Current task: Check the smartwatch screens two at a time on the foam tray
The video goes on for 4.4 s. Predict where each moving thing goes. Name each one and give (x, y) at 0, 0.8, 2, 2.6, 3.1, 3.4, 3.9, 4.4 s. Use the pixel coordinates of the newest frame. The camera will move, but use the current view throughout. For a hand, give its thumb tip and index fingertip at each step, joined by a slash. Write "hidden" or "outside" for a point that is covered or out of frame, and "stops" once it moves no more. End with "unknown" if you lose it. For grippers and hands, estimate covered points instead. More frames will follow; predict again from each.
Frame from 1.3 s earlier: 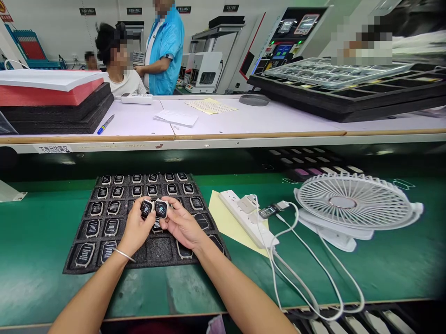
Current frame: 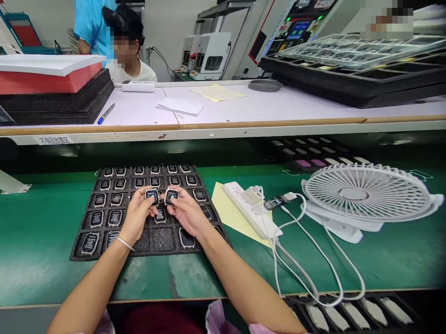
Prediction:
silver smartwatch body: (151, 197) (155, 199) (155, 193) (154, 168) (153, 169) (154, 169) (153, 169) (154, 166)
silver smartwatch body: (171, 197) (170, 197) (170, 191) (180, 164) (179, 164) (180, 164) (176, 163) (175, 161)
left hand: (156, 197)/(152, 189) (157, 203)/(156, 189) (154, 198)/(155, 180) (154, 176)/(153, 145) (152, 169)/(154, 152) (152, 167)/(153, 152) (153, 166)/(154, 156) (159, 176)/(154, 154)
right hand: (170, 199)/(170, 189) (168, 202)/(168, 189) (177, 184)/(167, 179) (191, 153)/(176, 150) (191, 153)/(176, 149) (191, 151)/(175, 149) (184, 151)/(171, 151) (173, 173)/(171, 150)

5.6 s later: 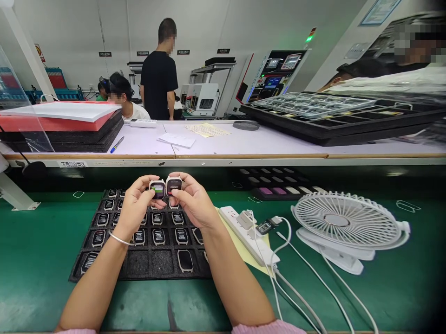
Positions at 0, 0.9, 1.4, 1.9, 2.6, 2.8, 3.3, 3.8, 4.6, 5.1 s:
silver smartwatch body: (157, 189) (158, 188) (156, 197) (152, 213) (151, 181) (152, 182) (154, 184) (155, 183) (155, 190) (155, 191)
silver smartwatch body: (174, 186) (175, 186) (210, 250) (189, 205) (177, 180) (173, 181) (173, 184) (172, 184) (176, 189) (175, 191)
right hand: (170, 190)/(170, 177) (172, 190)/(171, 174) (220, 300)/(201, 226) unknown

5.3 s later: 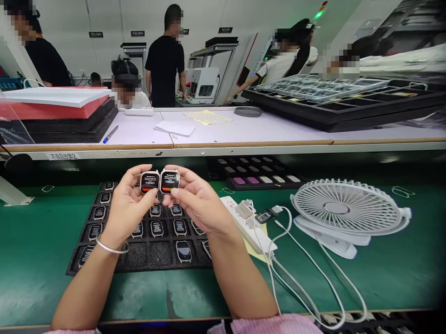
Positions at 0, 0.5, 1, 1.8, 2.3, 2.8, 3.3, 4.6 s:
silver smartwatch body: (150, 182) (155, 182) (155, 184) (153, 182) (153, 182) (151, 180) (133, 119) (141, 140)
silver smartwatch body: (169, 181) (174, 182) (175, 183) (174, 182) (174, 183) (171, 181) (160, 120) (172, 139)
left hand: (159, 189)/(151, 168) (156, 186)/(154, 167) (153, 186)/(156, 170) (150, 184)/(152, 165) (151, 185)/(152, 165) (153, 186)/(151, 163) (133, 137)/(131, 91) (157, 154)/(142, 114)
right hand: (170, 192)/(165, 170) (168, 186)/(168, 170) (168, 188)/(169, 172) (182, 171)/(168, 170) (182, 170)/(168, 171) (178, 171)/(166, 168) (169, 102)/(157, 99) (172, 155)/(165, 117)

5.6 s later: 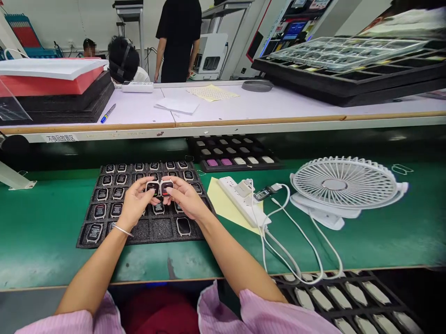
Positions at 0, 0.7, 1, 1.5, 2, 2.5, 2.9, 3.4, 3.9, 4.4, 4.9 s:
silver smartwatch body: (153, 188) (152, 190) (153, 230) (150, 249) (145, 229) (142, 227) (140, 229) (139, 228) (139, 228) hidden hidden
silver smartwatch body: (167, 188) (166, 188) (179, 228) (190, 249) (164, 228) (169, 225) (161, 228) stops
silver smartwatch body: (183, 226) (183, 226) (183, 226) (183, 226) hidden hidden hidden (186, 227) (180, 209) (154, 197) (153, 199)
silver smartwatch body: (209, 224) (209, 224) (209, 224) (209, 224) (209, 224) (209, 224) (209, 224) (211, 224) (219, 212) (208, 204) (202, 208)
left hand: (158, 190)/(152, 179) (155, 195)/(152, 181) (155, 233)/(155, 215) (142, 253)/(148, 228) (151, 228)/(147, 219) (145, 236)/(143, 217) (142, 235)/(140, 212) (190, 231)/(178, 222) (181, 216)/(180, 210) (166, 202)/(159, 198) (162, 203)/(159, 197)
right hand: (165, 189)/(162, 180) (165, 194)/(162, 183) (184, 218)/(170, 213) (205, 240)/(176, 232) (160, 227)/(158, 219) (168, 237)/(162, 217) (163, 235)/(161, 215) (207, 224)/(212, 220) (214, 213)/(212, 211) (201, 204)/(206, 204) (198, 207)/(202, 206)

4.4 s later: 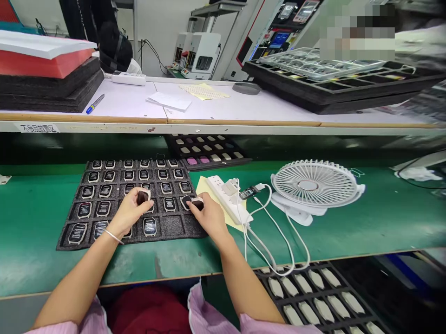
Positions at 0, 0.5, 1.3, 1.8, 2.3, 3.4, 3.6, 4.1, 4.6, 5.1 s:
silver smartwatch body: (197, 203) (191, 206) (159, 194) (159, 201) stops
left hand: (155, 201)/(148, 197) (151, 202)/(148, 195) (146, 197)/(143, 188) (150, 204)/(148, 192) stops
right hand: (190, 203)/(195, 202) (187, 205)/(191, 205) (161, 196)/(156, 193) (163, 205)/(157, 196) stops

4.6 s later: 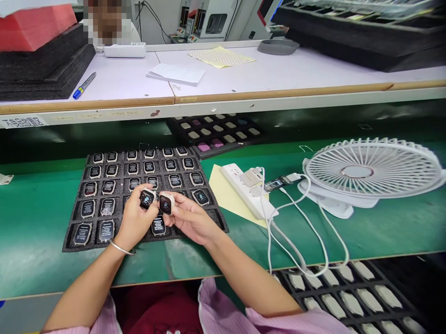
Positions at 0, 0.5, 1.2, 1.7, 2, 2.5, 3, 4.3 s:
silver smartwatch body: (146, 199) (147, 198) (146, 199) (146, 196) (152, 192) (156, 195) (156, 197) (160, 202)
silver smartwatch body: (166, 204) (166, 203) (167, 203) (166, 201) (174, 193) (173, 196) (175, 198) (176, 201)
left hand: (155, 201)/(152, 187) (155, 201)/(152, 187) (156, 199)/(152, 187) (157, 197)/(151, 184) (157, 193)/(150, 178) (158, 198)/(155, 181) (159, 199)/(156, 186) (156, 194)/(157, 192)
right hand: (171, 209)/(161, 195) (172, 209)/(161, 194) (172, 208)/(162, 194) (173, 205)/(161, 192) (177, 195)/(169, 181) (173, 201)/(171, 188) (172, 200)/(172, 189) (178, 191)/(171, 191)

